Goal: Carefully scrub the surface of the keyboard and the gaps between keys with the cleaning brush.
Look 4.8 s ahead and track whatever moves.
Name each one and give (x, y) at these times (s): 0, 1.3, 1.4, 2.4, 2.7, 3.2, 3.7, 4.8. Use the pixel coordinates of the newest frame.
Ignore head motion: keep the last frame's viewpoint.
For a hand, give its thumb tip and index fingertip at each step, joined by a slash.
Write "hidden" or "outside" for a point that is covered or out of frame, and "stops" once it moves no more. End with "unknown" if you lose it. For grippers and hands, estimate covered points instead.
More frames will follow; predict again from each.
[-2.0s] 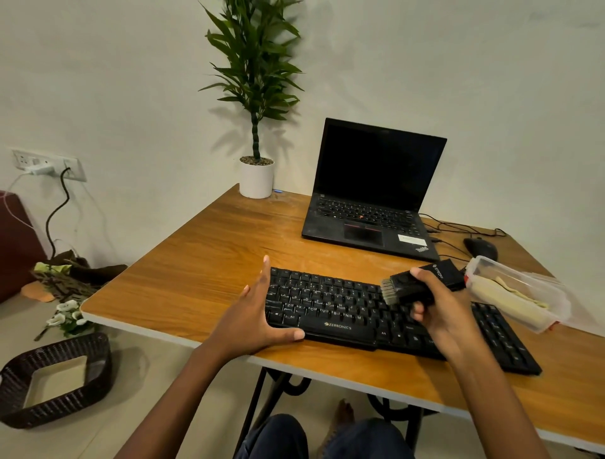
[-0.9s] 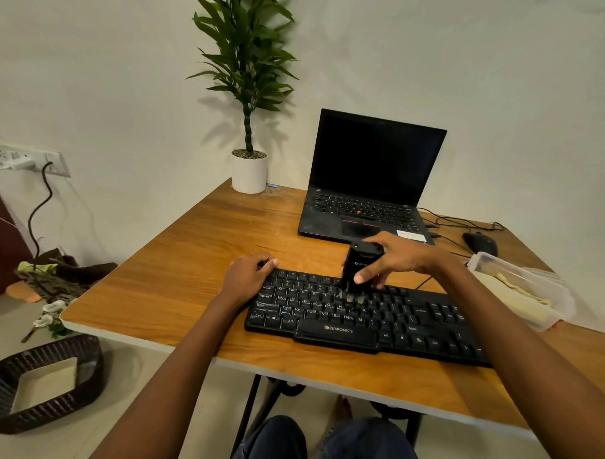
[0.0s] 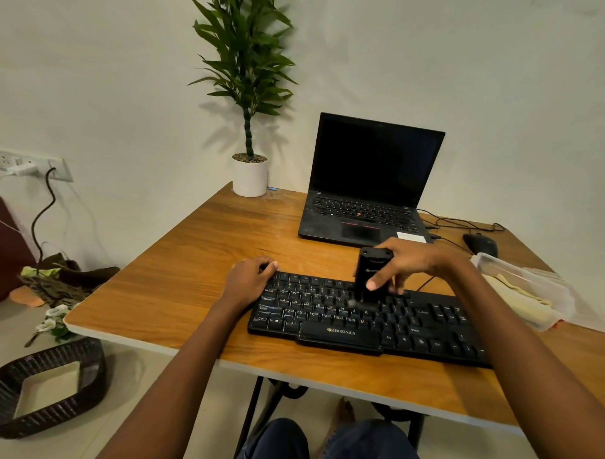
black cleaning brush: (372, 276) (357, 271) (357, 270) (343, 268) (340, 274) (334, 273) (340, 269) (341, 274)
right hand: (366, 286)/(356, 275) (352, 283)/(346, 274) (354, 280)/(348, 269) (338, 279)/(334, 268) (336, 283)/(331, 272) (335, 282)/(328, 271) (337, 280)/(331, 270) (338, 283)/(335, 275)

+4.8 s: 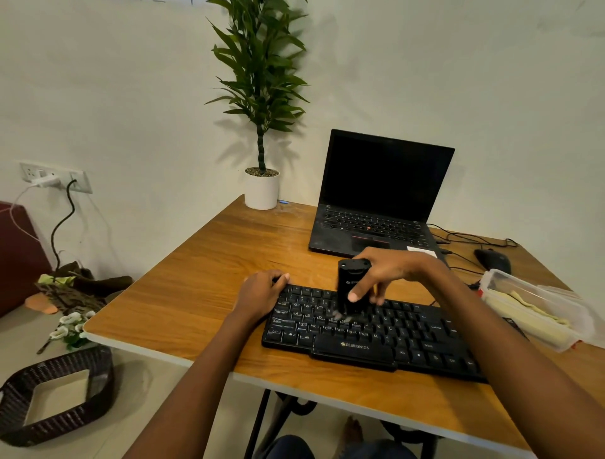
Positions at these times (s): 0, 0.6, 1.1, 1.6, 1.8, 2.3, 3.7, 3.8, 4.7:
black cleaning brush: (353, 288) (344, 280) (332, 278) (332, 281) (333, 281) (328, 278) (323, 283) (321, 279) (319, 275)
right hand: (350, 296)/(346, 289) (335, 289)/(335, 281) (326, 289)/(325, 280) (326, 293)/(326, 285) (325, 292)/(323, 283) (325, 289)/(322, 279) (317, 294)/(315, 283) (315, 291)/(313, 280) (309, 286)/(312, 277)

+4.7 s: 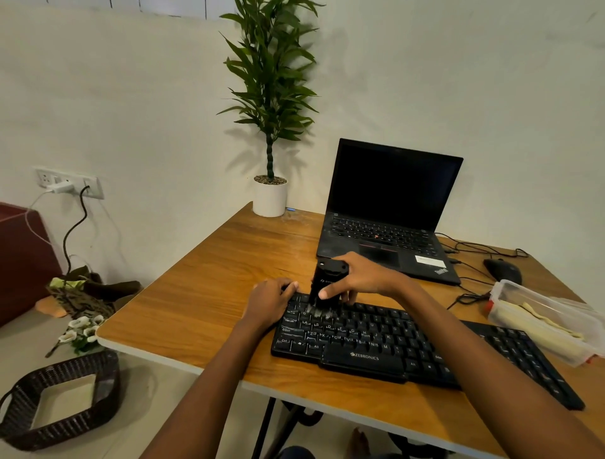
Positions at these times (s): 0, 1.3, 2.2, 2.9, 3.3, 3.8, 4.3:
black cleaning brush: (327, 285) (337, 275) (316, 281) (312, 286) (317, 287) (353, 290) (380, 291)
right hand: (317, 296)/(321, 286) (325, 262)/(330, 268) (298, 278)/(311, 278) (305, 300)/(294, 286) (316, 304)/(298, 291) (350, 306)/(332, 296) (370, 296)/(370, 275)

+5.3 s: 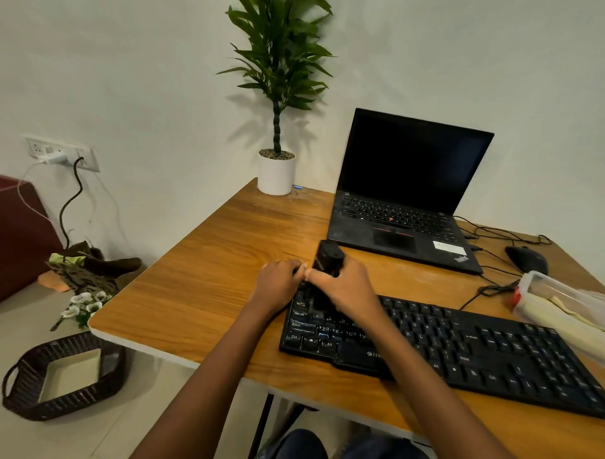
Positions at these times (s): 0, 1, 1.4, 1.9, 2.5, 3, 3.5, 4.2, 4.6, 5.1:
black cleaning brush: (325, 272) (429, 312) (424, 321) (431, 310) (414, 322) (419, 320) (417, 317) (410, 303) (407, 313) (399, 303)
left hand: (302, 266)/(301, 277) (362, 377)/(319, 279) (364, 379)/(309, 272) (361, 374)/(311, 270) (363, 374)/(308, 270) (360, 373)/(309, 271) stops
right hand: (302, 273)/(314, 272) (410, 298)/(426, 305) (404, 309)/(418, 314) (414, 297)/(424, 301) (400, 306)/(411, 313) (403, 305)/(413, 310) (398, 302)/(409, 307) (391, 293)/(402, 298) (389, 298)/(400, 303) (379, 296)/(393, 297)

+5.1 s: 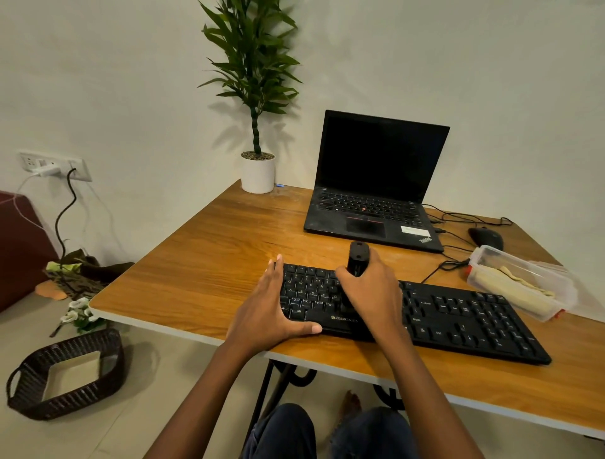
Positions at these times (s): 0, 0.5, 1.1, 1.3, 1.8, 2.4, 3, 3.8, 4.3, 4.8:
black cleaning brush: (356, 272) (357, 278) (359, 272) (357, 279) (356, 266) (338, 275) (343, 276) (341, 279) (329, 287) (334, 280)
right hand: (340, 267)/(352, 268) (341, 269)/(353, 271) (343, 262)/(353, 265) (342, 267)/(352, 270) (338, 261)/(350, 262) (323, 270)/(333, 269) (325, 269)/(336, 271) (328, 266)/(339, 268) (312, 272)/(326, 275) (321, 266)/(333, 272)

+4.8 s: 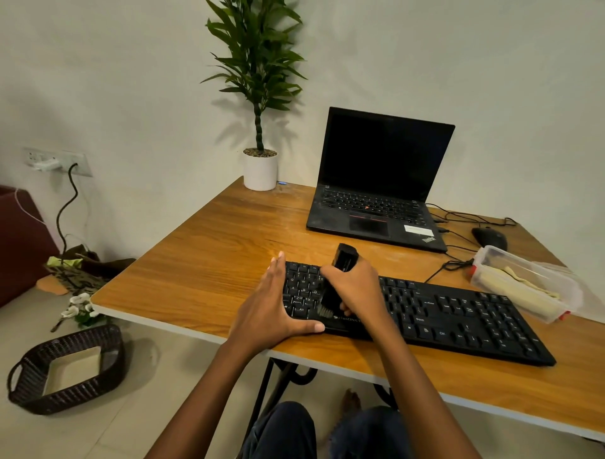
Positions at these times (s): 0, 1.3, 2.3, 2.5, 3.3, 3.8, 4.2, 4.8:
black cleaning brush: (337, 278) (340, 277) (361, 254) (331, 269) (329, 264) (326, 268) (318, 278) (323, 262)
left hand: (326, 327)/(280, 246) (326, 328)/(280, 247) (319, 328)/(276, 243) (306, 324)/(264, 251) (304, 317)/(270, 253) stops
right hand: (324, 264)/(335, 270) (321, 267)/(333, 271) (350, 237)/(358, 239) (311, 264)/(324, 263) (311, 254)/(324, 254) (312, 256)/(321, 261) (302, 268)/(312, 272) (306, 255)/(314, 261)

